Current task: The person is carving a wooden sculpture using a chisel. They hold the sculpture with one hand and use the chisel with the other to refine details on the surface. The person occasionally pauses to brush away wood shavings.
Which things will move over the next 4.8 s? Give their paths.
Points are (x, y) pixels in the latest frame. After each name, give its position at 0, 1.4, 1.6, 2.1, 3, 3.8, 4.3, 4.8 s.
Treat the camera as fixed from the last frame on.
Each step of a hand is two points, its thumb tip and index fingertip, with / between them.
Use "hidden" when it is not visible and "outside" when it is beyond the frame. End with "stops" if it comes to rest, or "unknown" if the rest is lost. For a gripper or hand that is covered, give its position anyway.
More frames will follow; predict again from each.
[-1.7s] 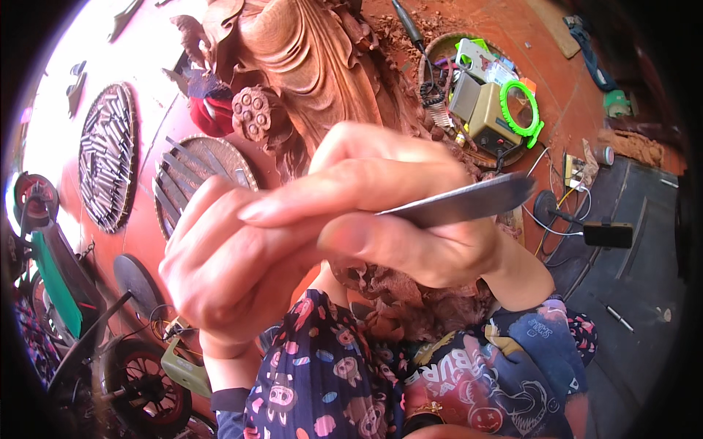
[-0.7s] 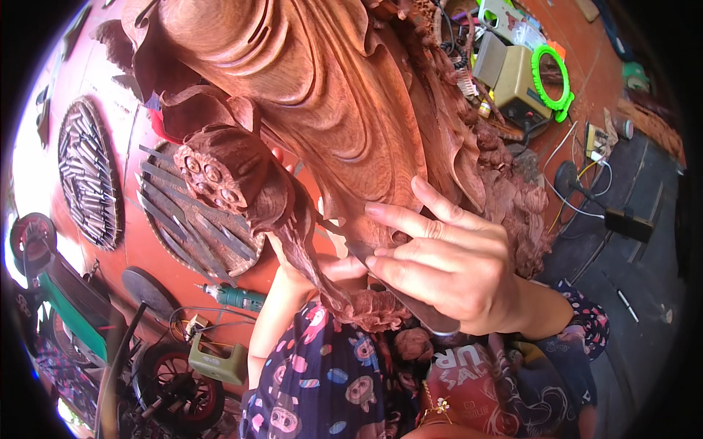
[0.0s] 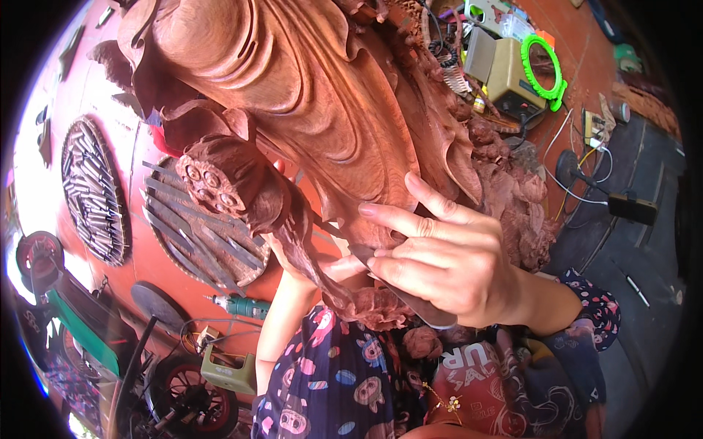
flat steel carving blade: (384, 274) (398, 296) (392, 272) (385, 275) (440, 250) (454, 234) (451, 228) (451, 218)
right hand: (389, 276)/(390, 265) (385, 281)/(383, 268) (393, 270)/(380, 252) (391, 280)/(373, 265) (425, 244)/(405, 235) (434, 229)/(417, 221) (437, 225)/(412, 220) (439, 216)/(413, 213)

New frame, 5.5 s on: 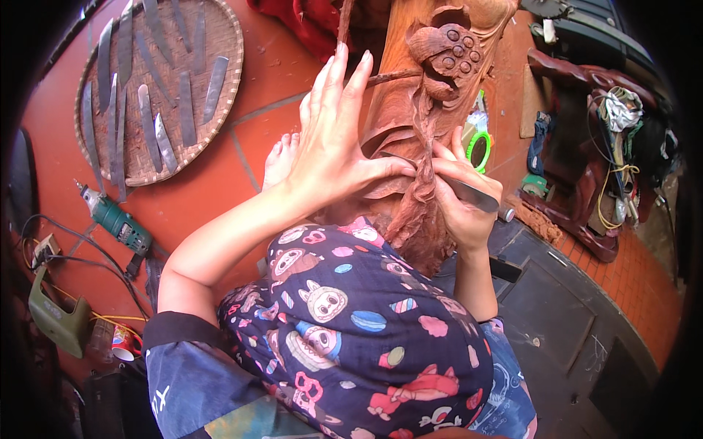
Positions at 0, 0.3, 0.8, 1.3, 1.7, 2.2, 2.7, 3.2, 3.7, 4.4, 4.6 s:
flat steel carving blade: (448, 182) (446, 183) (439, 179) (436, 184) (442, 177) (435, 184) (435, 190) (443, 183) (438, 195) (436, 184) (436, 182)
left hand: (406, 166)/(367, 56) (404, 167)/(371, 56) (389, 167)/(370, 63) (399, 182)/(373, 68) (405, 171)/(379, 59) (398, 180)/(368, 69) (398, 185)/(373, 72) (401, 170)/(381, 61) (384, 194)/(363, 86) (399, 184)/(355, 70) (397, 179)/(362, 64)
right hand: (425, 180)/(423, 162) (424, 180)/(422, 163) (420, 178)/(416, 164) (419, 180)/(416, 167) (423, 175)/(422, 162) (417, 179)/(411, 169) (419, 180)/(416, 167) (419, 183)/(418, 166) (422, 194)/(415, 182) (417, 182)/(415, 170) (419, 180)/(417, 166)

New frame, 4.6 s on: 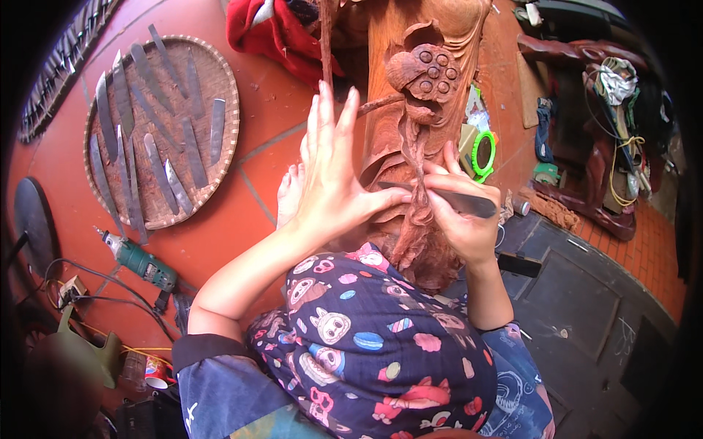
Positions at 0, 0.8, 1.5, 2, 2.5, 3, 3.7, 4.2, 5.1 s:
flat steel carving blade: (439, 195) (435, 200) (448, 197) (447, 202) (440, 207) (469, 215) (370, 300) (359, 257) (366, 231)
left hand: (403, 197)/(351, 90) (399, 197)/(356, 94) (407, 184)/(372, 80) (399, 193)/(363, 91) (397, 199)/(361, 95) (386, 181)/(347, 92) (326, 273)/(371, 252) (364, 219)/(388, 210) (363, 219)/(386, 205)
right hand: (423, 196)/(418, 183) (421, 199)/(415, 188) (427, 192)/(422, 181) (422, 202)/(417, 191) (418, 201)/(413, 195) (450, 211)/(452, 199) (346, 308)/(355, 298) (352, 287)/(356, 284) (356, 276)/(364, 272)

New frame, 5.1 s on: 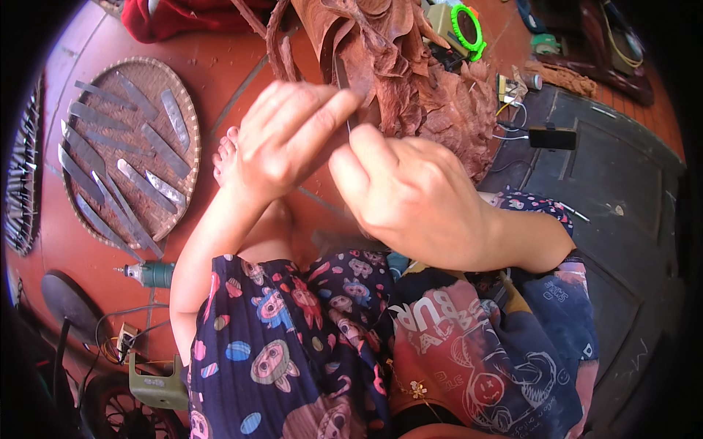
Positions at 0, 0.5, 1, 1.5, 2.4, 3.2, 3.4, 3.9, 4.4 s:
flat steel carving blade: (349, 132) (345, 139) (392, 235) (525, 63) (416, 69) (420, 82) (423, 74) (421, 71) (432, 77)
left hand: (344, 122)/(356, 92) (328, 142)/(343, 114) (344, 206)/(376, 173) (339, 114)/(303, 70) (370, 79)/outside (372, 85)/outside (375, 79)/outside (378, 85)/(273, 15) (394, 89)/(274, 8)
right hand: (361, 189)/(366, 180) (366, 197)/(370, 189) (401, 262)/(397, 253) (546, 63)/(533, 47) (394, 73)/(380, 62) (395, 82)/(386, 72) (393, 75)/(385, 63) (414, 80)/(392, 64) (412, 78)/(395, 68)

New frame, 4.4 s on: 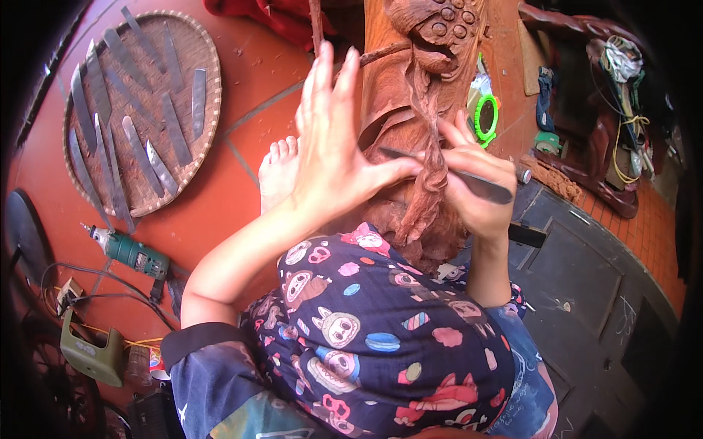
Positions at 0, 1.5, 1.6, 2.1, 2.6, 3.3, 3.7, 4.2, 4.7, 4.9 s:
flat steel carving blade: (453, 175) (468, 166) (457, 163) (464, 174) (476, 162) (474, 168) (457, 174) (465, 171) (470, 163) (455, 173)
left hand: (414, 168)/(353, 50) (416, 148)/(368, 36) (411, 157)/(361, 46) (416, 153)/(368, 38) (420, 144)/(375, 30) (427, 147)/(372, 27) (415, 160)/(359, 41) (422, 154)/(365, 34) unknown
right hand: (436, 167)/(427, 155) (442, 154)/(435, 141) (439, 156)/(432, 142) (439, 161)/(435, 144) (447, 152)/(439, 137) (445, 166)/(439, 147) stops

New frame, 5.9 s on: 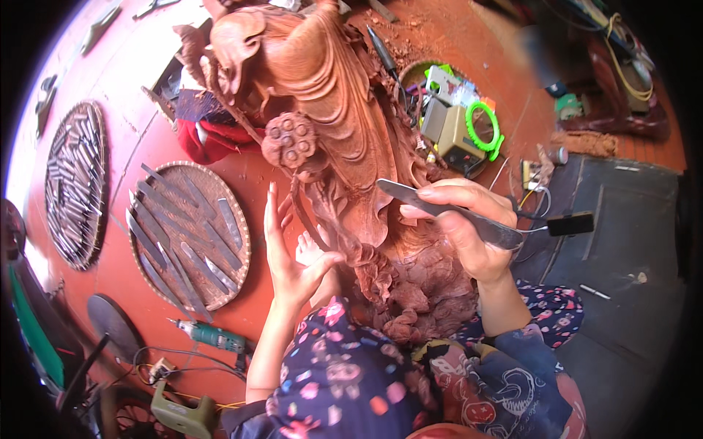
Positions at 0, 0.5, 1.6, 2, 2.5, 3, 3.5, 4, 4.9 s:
flat steel carving blade: (450, 214) (426, 244) (401, 243) (401, 236) (411, 240) (415, 233) (396, 250) (410, 228) (407, 243)
left hand: (351, 259)/(268, 191) (350, 263)/(271, 199) (345, 260)/(275, 204) (365, 245)/(275, 175) (365, 234)/(272, 178) (363, 234)/(277, 180) (361, 242)/(271, 186) (353, 229)/(262, 181) (357, 205)/(251, 156)
right hand: (435, 215)/(425, 196) (404, 242)/(401, 231) (386, 239)/(373, 228) (382, 234)/(372, 225) (387, 235)/(368, 224) (386, 233)/(370, 219) (387, 243)/(367, 232) (394, 233)/(381, 214) (382, 239)/(386, 229)

